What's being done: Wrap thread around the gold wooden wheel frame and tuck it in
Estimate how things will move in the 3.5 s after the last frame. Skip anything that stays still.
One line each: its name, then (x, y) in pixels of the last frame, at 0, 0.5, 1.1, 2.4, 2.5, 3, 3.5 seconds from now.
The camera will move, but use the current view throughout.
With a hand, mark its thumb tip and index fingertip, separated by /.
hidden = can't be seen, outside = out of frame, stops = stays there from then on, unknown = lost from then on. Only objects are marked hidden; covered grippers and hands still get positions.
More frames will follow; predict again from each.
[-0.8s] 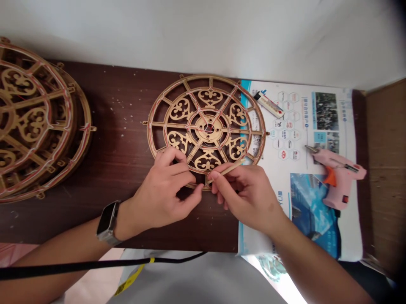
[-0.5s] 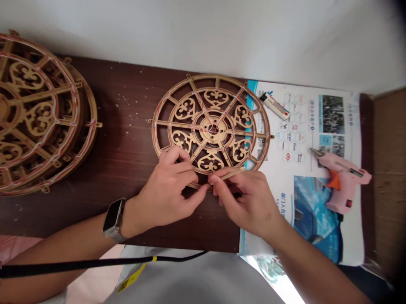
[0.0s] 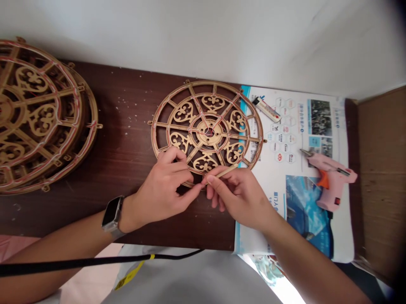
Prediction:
thin wooden stick: (223, 172) (225, 168) (246, 176) (224, 172) stops
right hand: (199, 181)/(207, 196) (202, 178)/(204, 191) (223, 171)/(211, 184) (206, 174)/(213, 178) (206, 173)/(214, 179) stops

